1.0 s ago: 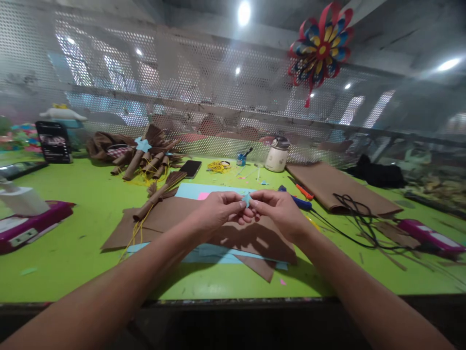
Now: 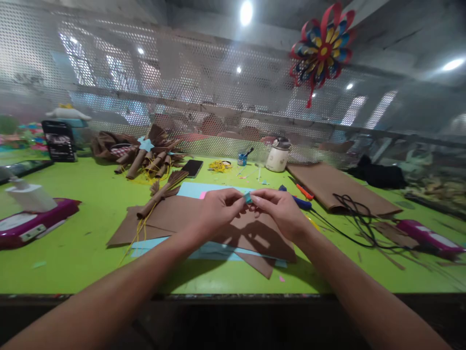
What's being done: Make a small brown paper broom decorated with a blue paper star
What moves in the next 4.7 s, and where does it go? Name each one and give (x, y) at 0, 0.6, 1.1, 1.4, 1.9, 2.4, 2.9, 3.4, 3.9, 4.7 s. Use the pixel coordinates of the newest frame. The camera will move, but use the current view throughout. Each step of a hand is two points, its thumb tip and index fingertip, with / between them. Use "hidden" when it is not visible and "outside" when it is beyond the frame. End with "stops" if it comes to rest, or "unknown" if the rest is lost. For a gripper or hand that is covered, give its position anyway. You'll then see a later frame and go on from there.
left hand: (250, 202)/(251, 206) (246, 196)/(247, 199) (251, 202)/(248, 202) (250, 201)/(249, 202) (246, 199)/(244, 199) (245, 199)/(242, 194) (246, 198)/(243, 193) (245, 197)/(243, 187) stops
right hand: (253, 199)/(247, 199) (257, 198)/(252, 195) (254, 198)/(254, 200) (251, 204)/(249, 203) (253, 204)/(251, 206) (257, 200)/(250, 203) (256, 204)/(248, 201) (254, 207)/(248, 205) stops

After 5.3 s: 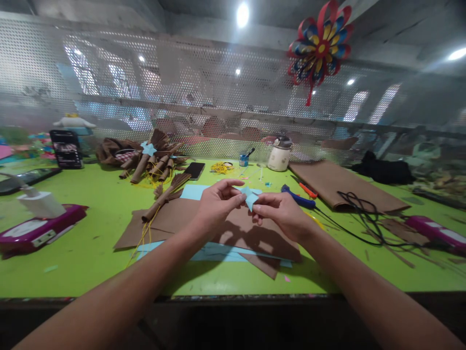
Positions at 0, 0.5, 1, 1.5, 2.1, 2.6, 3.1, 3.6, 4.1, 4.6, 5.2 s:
blue paper star: (250, 198) (252, 200) (254, 202) (249, 200) (250, 198) (248, 198) (247, 200) (249, 201) (250, 204) (242, 218) (244, 216)
brown paper broom with yellow string: (165, 197) (165, 197) (165, 197) (165, 197) (165, 197) (165, 197) (165, 197) (165, 197) (164, 197) (163, 197) (151, 182)
left hand: (248, 196)/(245, 187) (249, 200)/(248, 187) (258, 204)/(251, 217) (250, 203)/(252, 208) (248, 202)/(250, 203) (246, 199)/(244, 202) (248, 201)/(246, 204) (249, 203)/(246, 207) (232, 173)/(229, 179) (163, 197)/(144, 209) (150, 194)/(136, 201)
right hand: (253, 210)/(252, 212) (254, 206)/(254, 212) (255, 208)/(260, 217) (254, 205)/(255, 212) (257, 201)/(257, 205) (257, 203)/(255, 204) (255, 205)/(253, 204) (250, 203)/(252, 209) (251, 205)/(256, 212) (245, 217)/(247, 218) (246, 217)/(246, 218)

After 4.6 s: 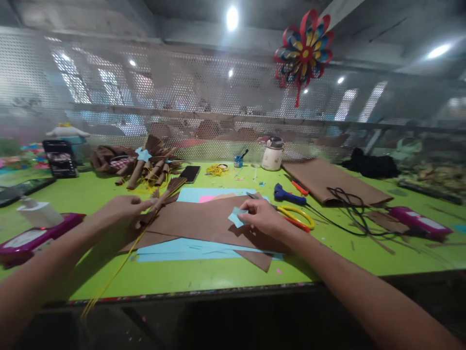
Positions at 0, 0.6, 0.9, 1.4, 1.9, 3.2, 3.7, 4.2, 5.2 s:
blue paper star: (237, 217) (238, 215) (237, 217) (240, 209) (240, 206) (232, 205) (228, 200) (228, 198) (218, 194)
brown paper broom with yellow string: (160, 201) (148, 187) (159, 166) (223, 170) (228, 178) (226, 177) (220, 175) (218, 176) (204, 176)
blue hot glue gun: (288, 196) (288, 196) (288, 196) (288, 196) (288, 196) (288, 196) (280, 192) (283, 189) (263, 182)
brown paper sheet: (215, 223) (215, 223) (215, 223) (215, 223) (197, 214) (195, 216) (188, 206) (184, 202) (178, 205)
left hand: (160, 201)/(142, 214) (147, 198)/(135, 206) (159, 183)/(156, 186) (231, 190)/(230, 186) (233, 200)/(234, 201) (237, 199)/(238, 199) (231, 194)/(233, 197) (227, 194)/(226, 197) (218, 189)/(217, 192)
right hand: (239, 216)/(241, 217) (240, 216)/(240, 217) (240, 217)/(239, 218) (240, 209)/(243, 212) (240, 206)/(242, 209) (234, 200)/(236, 206) (287, 196)/(284, 195) (289, 194)/(287, 191) (265, 190)/(265, 197)

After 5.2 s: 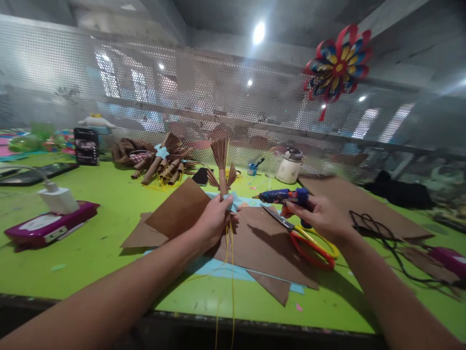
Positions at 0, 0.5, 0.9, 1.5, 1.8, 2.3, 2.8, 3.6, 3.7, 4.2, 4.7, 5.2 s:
blue paper star: (234, 202) (230, 198) (215, 185) (245, 209) (245, 212) (247, 217) stops
brown paper broom with yellow string: (223, 181) (218, 181) (206, 162) (240, 183) (241, 184) stops
blue hot glue gun: (287, 196) (289, 199) (298, 191) (292, 189) (281, 198) (280, 197) (280, 197) (280, 197) (281, 197) (280, 197) (281, 196) (278, 198)
brown paper sheet: (192, 208) (238, 248) stops
left hand: (235, 197)/(233, 199) (230, 192)/(231, 197) (219, 180)/(216, 180) (247, 203)/(247, 207) (249, 207)/(248, 208) (252, 209)/(251, 210) (252, 208)/(251, 209) (251, 208)/(250, 211) (251, 208)/(249, 211) (252, 208)/(251, 210) stops
right hand: (289, 205)/(287, 213) (293, 207)/(289, 215) (293, 196)/(296, 203) (293, 200)/(285, 206) (282, 208)/(276, 219) (280, 206)/(276, 219) (279, 204)/(277, 220) (279, 205)/(280, 222) stops

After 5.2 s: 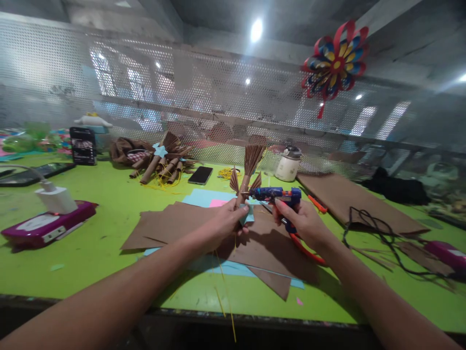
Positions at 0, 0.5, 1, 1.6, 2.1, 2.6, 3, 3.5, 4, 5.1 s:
blue paper star: (248, 214) (248, 213) (248, 213) (249, 215) (249, 214) (249, 215) (249, 215) (245, 209) (238, 205) (246, 209)
brown paper broom with yellow string: (244, 184) (245, 184) (245, 184) (247, 186) (247, 186) (247, 185) (247, 185) (241, 184) (232, 180) (242, 177)
blue hot glue gun: (277, 194) (279, 195) (283, 194) (279, 196) (280, 197) (280, 197) (280, 197) (286, 197) (278, 205) (278, 224)
left hand: (251, 206)/(254, 206) (253, 205)/(254, 206) (252, 206)/(252, 208) (253, 208)/(255, 208) (254, 209)/(253, 210) (254, 209)/(254, 208) (254, 209)/(253, 209) (249, 204)/(248, 207) (243, 196)/(238, 201) (250, 198)/(250, 205)
right hand: (277, 202)/(278, 220) (278, 203)/(280, 220) (281, 202)/(283, 219) (278, 203)/(284, 220) (277, 208)/(276, 212) (278, 209)/(272, 207) (278, 208)/(275, 207) (281, 207)/(280, 208) (275, 214)/(280, 210) (248, 209)/(250, 211)

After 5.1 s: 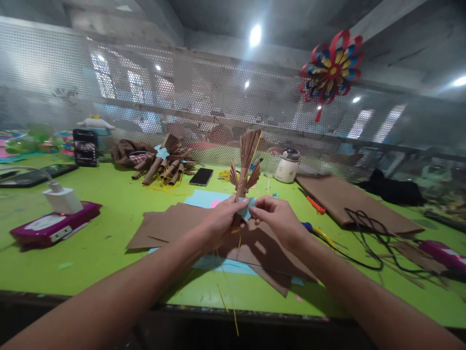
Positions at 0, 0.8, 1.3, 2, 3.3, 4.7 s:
blue paper star: (247, 209) (253, 206) (252, 204) (255, 198) stops
brown paper broom with yellow string: (243, 178) (239, 178) (242, 180) (259, 183) stops
left hand: (251, 199)/(251, 205) (246, 196)/(242, 203) (241, 208)/(242, 209) (256, 220)/(253, 219) (258, 204)/(256, 222) (251, 203)/(253, 222)
right hand: (249, 209)/(251, 211) (261, 208)/(260, 210) (262, 206)/(260, 207) (266, 197)/(266, 198) (267, 198)/(268, 202) (266, 205)/(258, 196)

